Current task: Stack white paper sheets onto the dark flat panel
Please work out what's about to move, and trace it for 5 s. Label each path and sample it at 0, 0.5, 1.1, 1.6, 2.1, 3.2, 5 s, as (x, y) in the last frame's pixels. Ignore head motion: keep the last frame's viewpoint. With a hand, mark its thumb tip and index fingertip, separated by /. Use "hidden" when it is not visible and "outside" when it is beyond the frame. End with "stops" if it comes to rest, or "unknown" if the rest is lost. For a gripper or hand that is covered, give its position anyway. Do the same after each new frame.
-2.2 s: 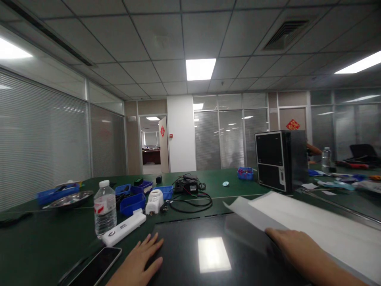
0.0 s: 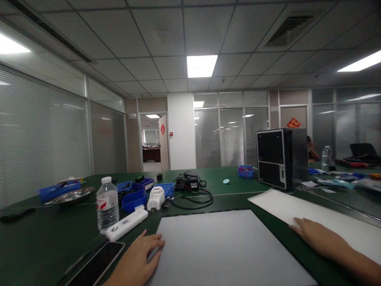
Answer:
translucent white sheet: (318, 222) (265, 232) (244, 243) (215, 246) (220, 247) hidden hidden
translucent white sheet: hidden (321, 223) (321, 223) (321, 223) (318, 223) (241, 245) (169, 250)
left hand: (160, 253)/(165, 243) (159, 252)/(165, 244) (158, 251)/(164, 239) (158, 255)/(164, 238) (157, 248)/(162, 235) (159, 249)/(163, 237) (160, 253)/(166, 238)
right hand: (296, 224)/(297, 221) (271, 234)/(264, 225) (268, 236)/(267, 240) (260, 256)/(249, 244) (291, 227)/(295, 226) (269, 246)/(262, 244) unknown

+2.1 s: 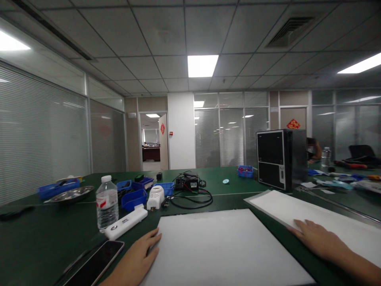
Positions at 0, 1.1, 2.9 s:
translucent white sheet: (318, 224) (241, 245) (169, 250)
right hand: (291, 228)/(295, 226) (269, 246)/(262, 244) unknown

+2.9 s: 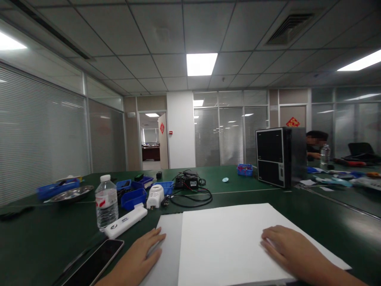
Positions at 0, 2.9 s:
left hand: (160, 250)/(165, 236) (158, 253)/(172, 240)

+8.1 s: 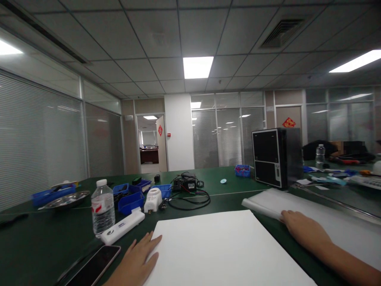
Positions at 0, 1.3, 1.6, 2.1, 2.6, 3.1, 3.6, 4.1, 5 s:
translucent white sheet: (316, 218) (208, 248) (213, 250) (213, 250) hidden hidden hidden hidden hidden
translucent white sheet: hidden (314, 222) (314, 222) (320, 223) (263, 228) (232, 246) (215, 249) (217, 250) hidden
translucent white sheet: hidden hidden hidden hidden (322, 223) (322, 223) (322, 223) (316, 224) (251, 240)
right hand: (282, 219)/(284, 222) (249, 264)/(240, 254) (255, 248)/(243, 233) (287, 221)/(292, 219) (266, 224)/(260, 213) (256, 241)/(252, 242) (260, 247)/(246, 230) (282, 221)/(285, 218) (258, 238)/(256, 239)

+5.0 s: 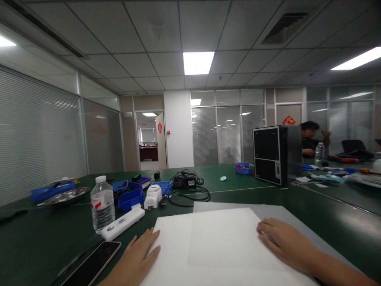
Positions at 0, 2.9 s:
translucent white sheet: (253, 237) (223, 238)

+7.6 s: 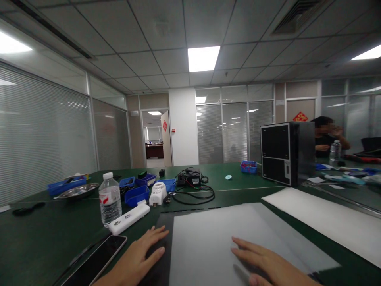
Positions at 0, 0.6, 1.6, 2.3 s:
translucent white sheet: (238, 242) (220, 244) stops
translucent white sheet: (327, 218) (327, 218) (314, 219) (246, 235)
right hand: (250, 279)/(235, 250) outside/(232, 261) (289, 216)/(285, 215) (265, 242)/(259, 237)

